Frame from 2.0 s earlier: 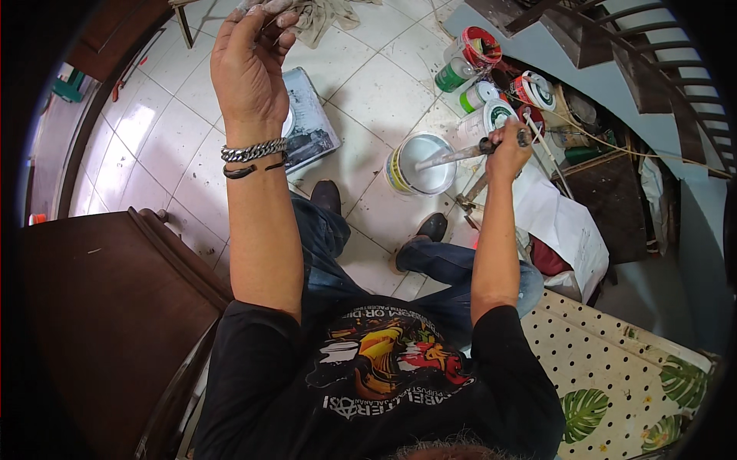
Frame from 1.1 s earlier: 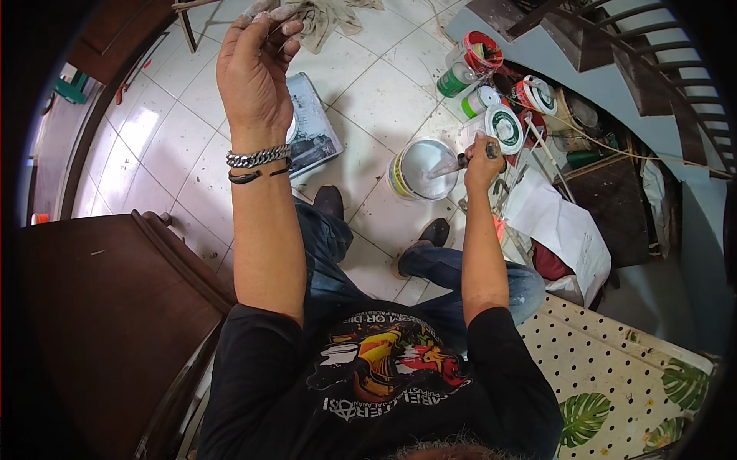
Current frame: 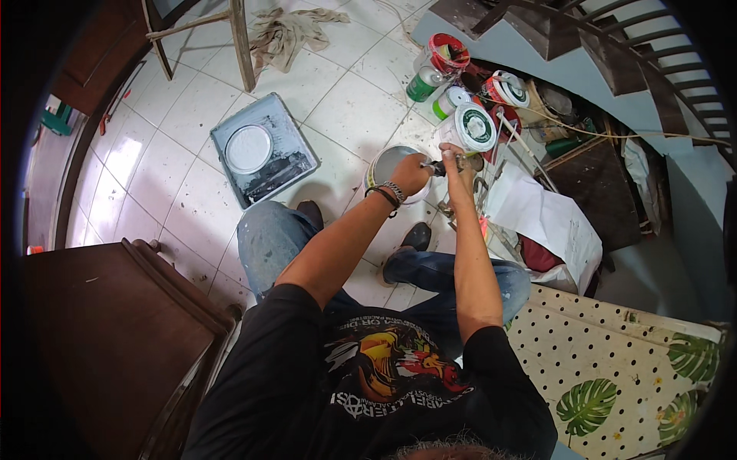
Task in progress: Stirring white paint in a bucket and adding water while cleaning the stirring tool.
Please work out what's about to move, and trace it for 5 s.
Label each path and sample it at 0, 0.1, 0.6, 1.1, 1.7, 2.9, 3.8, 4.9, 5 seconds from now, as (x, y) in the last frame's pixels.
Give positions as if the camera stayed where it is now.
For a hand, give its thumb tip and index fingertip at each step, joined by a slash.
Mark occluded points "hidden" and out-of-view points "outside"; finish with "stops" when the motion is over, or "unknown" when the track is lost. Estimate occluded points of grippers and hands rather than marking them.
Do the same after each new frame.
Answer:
left hand: (429, 169)/(426, 166) (425, 168)/(422, 163) (434, 169)/(436, 158) (454, 170)/(435, 159) (448, 164)/(433, 165) (429, 172)/(430, 160) (423, 173)/(423, 165) stops
right hand: (450, 149)/(445, 145) (443, 151)/(440, 146) (432, 173)/(439, 149) (446, 172)/(444, 156) (465, 161)/(463, 157) (441, 177)/(446, 173) (436, 178)/(440, 174) stops

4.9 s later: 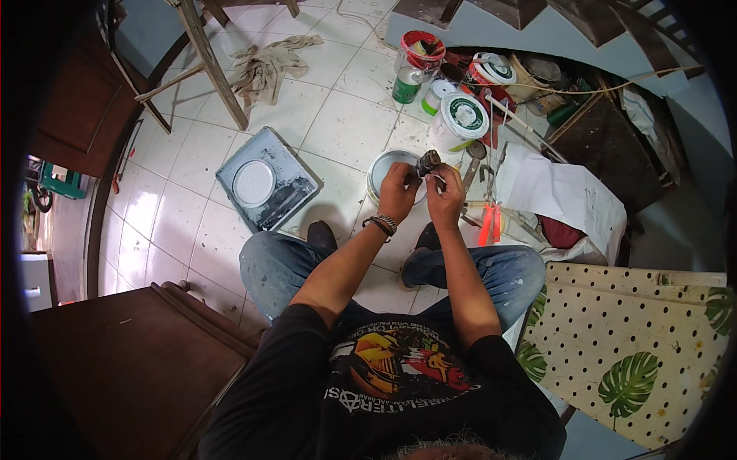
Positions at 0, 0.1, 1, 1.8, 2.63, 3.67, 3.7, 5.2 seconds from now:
left hand: (418, 176)/(412, 171) (416, 176)/(411, 171) (416, 178)/(412, 172) (413, 171)/(410, 166) (428, 182)/(425, 179) (429, 174)/(422, 166) (426, 175)/(417, 166) (205, 116)/(200, 113)
right hand: (428, 174)/(433, 171) (428, 174)/(433, 171) (424, 146)/(418, 158) (424, 146)/(420, 157) (434, 133)/(429, 145) (431, 147)/(430, 151) (428, 146)/(427, 149) (452, 114)/(427, 126)

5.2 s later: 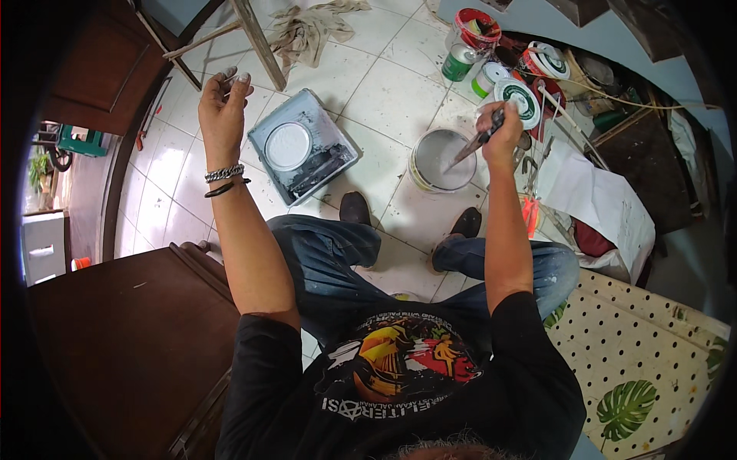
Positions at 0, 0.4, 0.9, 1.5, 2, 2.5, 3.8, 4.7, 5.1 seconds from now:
white cigarette: (231, 78) (239, 76) (268, 117) (289, 128) (294, 126) hidden (303, 128) stops
left hand: (243, 72)/(236, 69) (250, 75)/(241, 68) (276, 122)/(272, 109) (297, 132)/(295, 124) (303, 132)/(301, 124) unknown
right hand: (512, 102)/(484, 110) (493, 105)/(471, 114) (520, 108)/(494, 112) (518, 119)/(493, 122) (523, 111)/(497, 113) (534, 116)/(507, 115) (537, 116)/(512, 113) (502, 121)/(478, 127) (520, 109)/(493, 111)

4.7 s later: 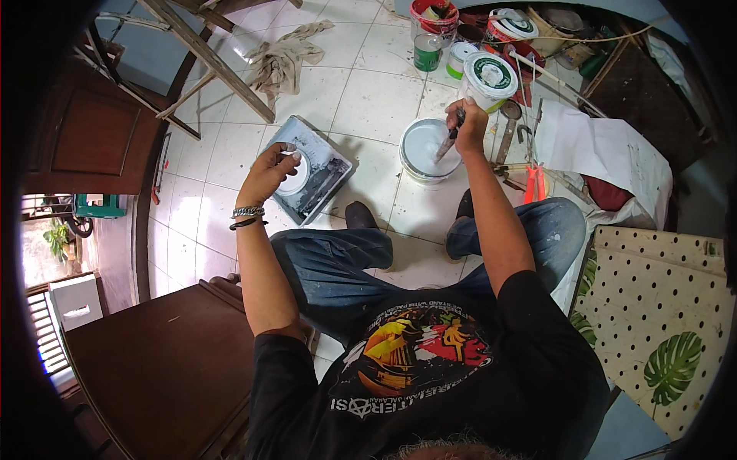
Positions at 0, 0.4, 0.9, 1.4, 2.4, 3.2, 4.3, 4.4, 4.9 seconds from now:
long stirring tool with black wrapped handle: (449, 139) (455, 118) (452, 121) (451, 129) (457, 111) (448, 130) (425, 126) (425, 134) (445, 115)
right hand: (470, 96)/(450, 110) (482, 79)/(459, 90) (488, 80)/(462, 91) (485, 83)/(463, 95) (493, 47)/(465, 65) (461, 79)/(443, 97) (430, 79)/(418, 97) (427, 94)/(417, 110) (467, 65)/(442, 81)

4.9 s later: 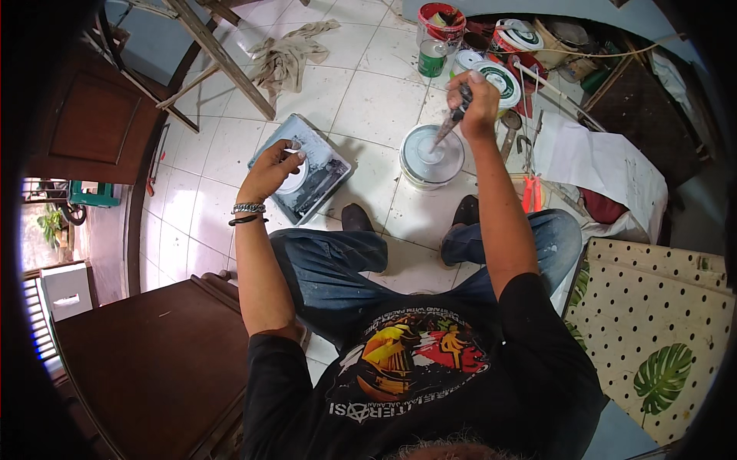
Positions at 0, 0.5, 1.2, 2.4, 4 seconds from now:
long stirring tool with black wrapped handle: (450, 122) (457, 141) (431, 150) (443, 139) (449, 138)
right hand: (475, 73)/(449, 87) (479, 98)/(459, 111) (436, 109)/(424, 126) (473, 98)/(450, 110) (461, 109)/(464, 108)

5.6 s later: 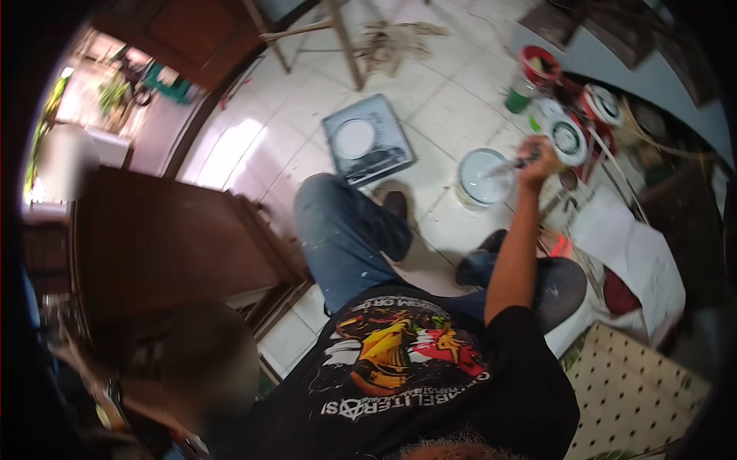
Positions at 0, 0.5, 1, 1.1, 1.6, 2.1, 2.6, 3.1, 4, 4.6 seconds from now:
long stirring tool with black wrapped handle: (507, 167) (520, 172) (524, 175) (517, 170) (523, 171) (525, 167) (532, 173) (529, 171) (520, 175) (520, 178)
clear glass mug: hidden (55, 308) (64, 286) (83, 264) (400, 182) (469, 192) (478, 193) (477, 190) (437, 155) (113, 248)
left hand: (60, 317)/(55, 309) (59, 306)/(54, 312) (74, 288)/(45, 278) (88, 277)/(61, 257) (414, 215)/(371, 136) (466, 210)/(455, 156) (471, 210)/(462, 161) (472, 203)/(457, 159) (439, 177)/(418, 121) (141, 269)/(64, 242)
right hand: (539, 145)/(527, 144) (558, 149)/(536, 149) (560, 148)/(538, 149) (553, 144)/(529, 146) (561, 145)/(540, 146) (557, 140)/(535, 145) (571, 145)/(549, 147) (566, 142)/(543, 147) (536, 154)/(532, 151) (549, 138)/(531, 143)

